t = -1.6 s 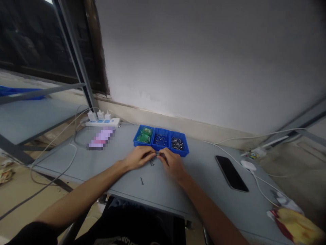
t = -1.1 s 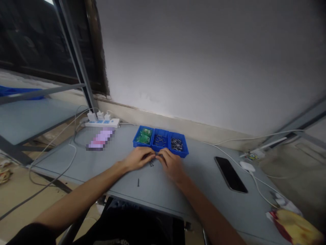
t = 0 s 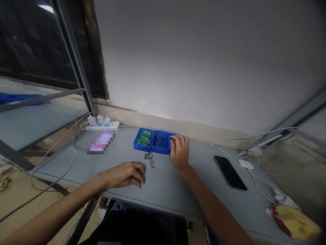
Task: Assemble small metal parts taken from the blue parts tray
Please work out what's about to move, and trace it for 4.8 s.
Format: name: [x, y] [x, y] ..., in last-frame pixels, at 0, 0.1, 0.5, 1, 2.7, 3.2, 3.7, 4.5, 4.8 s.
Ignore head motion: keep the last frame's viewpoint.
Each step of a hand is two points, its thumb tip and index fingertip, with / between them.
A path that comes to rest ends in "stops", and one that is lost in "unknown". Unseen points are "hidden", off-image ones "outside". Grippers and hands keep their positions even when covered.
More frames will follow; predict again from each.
small metal bolt: hidden hidden [156, 148] [159, 150] [157, 153] [163, 145] hidden hidden hidden
left hand: [141, 187]/[144, 188] [143, 186]/[144, 189] [155, 151]/[156, 150] [155, 154]/[157, 153] [155, 156]/[154, 157] unknown
right hand: [172, 140]/[168, 137] [172, 145]/[168, 143] [158, 153]/[156, 152] [159, 154]/[157, 156] [157, 153]/[156, 156] [162, 145]/[162, 137] [157, 152]/[156, 153] stops

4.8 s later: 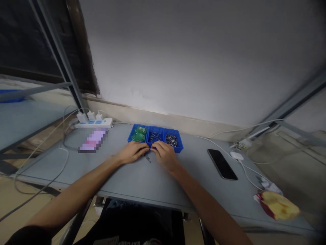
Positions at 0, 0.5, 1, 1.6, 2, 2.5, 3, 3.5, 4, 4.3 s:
small metal bolt: [150, 148] [150, 150] [150, 150] [150, 150] [154, 146] [162, 142] hidden hidden hidden hidden
left hand: [148, 150]/[148, 153] [148, 150]/[148, 153] [148, 150]/[148, 153] [149, 151]/[148, 153] [149, 156]/[149, 157] [147, 161]/[150, 161] [148, 159]/[147, 159] [148, 149]/[148, 149] stops
right hand: [152, 148]/[151, 150] [149, 149]/[152, 150] [150, 149]/[151, 151] [149, 150]/[151, 151] [157, 147]/[154, 147] [164, 144]/[159, 143] [148, 158]/[150, 158] [151, 150]/[151, 151] stops

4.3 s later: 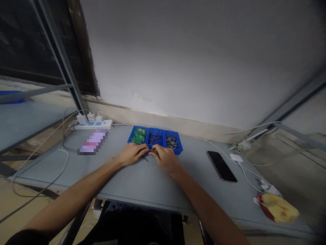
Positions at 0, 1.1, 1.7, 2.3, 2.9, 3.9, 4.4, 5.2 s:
small metal bolt: [150, 150] [150, 150] [160, 140] hidden hidden hidden hidden hidden
left hand: [148, 150]/[148, 152] [149, 152]/[149, 154] [144, 159]/[146, 161] [147, 154]/[147, 155] [147, 155]/[148, 156] [148, 151]/[148, 154] [146, 153]/[146, 156] [146, 153]/[146, 157]
right hand: [150, 151]/[153, 152] [150, 153]/[151, 153] [162, 141]/[163, 135] [149, 155]/[149, 156] [149, 153]/[150, 154] [153, 150]/[151, 151] [151, 152]/[151, 152] [150, 153]/[150, 153]

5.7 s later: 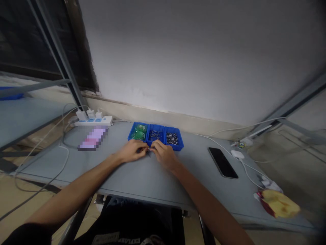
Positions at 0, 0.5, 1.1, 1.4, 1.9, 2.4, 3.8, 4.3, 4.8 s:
small metal bolt: [149, 148] [150, 148] [149, 149] [149, 149] [149, 149] [163, 136] hidden hidden hidden
left hand: [146, 150]/[145, 154] [146, 150]/[146, 153] [147, 150]/[145, 154] [147, 150]/[145, 154] [147, 150]/[146, 153] [148, 156]/[150, 155] [149, 149]/[148, 148] stops
right hand: [149, 149]/[150, 149] [149, 149]/[150, 148] [149, 150]/[150, 150] [149, 150]/[150, 149] [149, 150]/[150, 150] [166, 136]/[165, 130] [151, 149]/[150, 147] [154, 145]/[152, 145] [152, 147]/[153, 147]

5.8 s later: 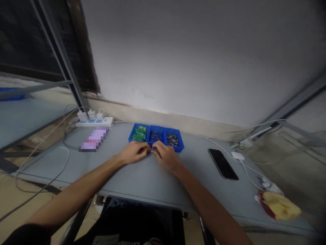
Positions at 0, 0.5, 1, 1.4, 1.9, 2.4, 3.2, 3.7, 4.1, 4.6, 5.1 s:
small metal bolt: [151, 149] [151, 150] [151, 150] [153, 147] [165, 138] hidden hidden hidden hidden hidden hidden
right hand: [151, 150]/[152, 149] [151, 151]/[151, 149] [150, 151]/[152, 150] [157, 149]/[154, 148] [165, 138]/[166, 131] [154, 149]/[152, 150] [153, 153]/[151, 154] [153, 149]/[152, 150] [154, 147]/[151, 148] stops

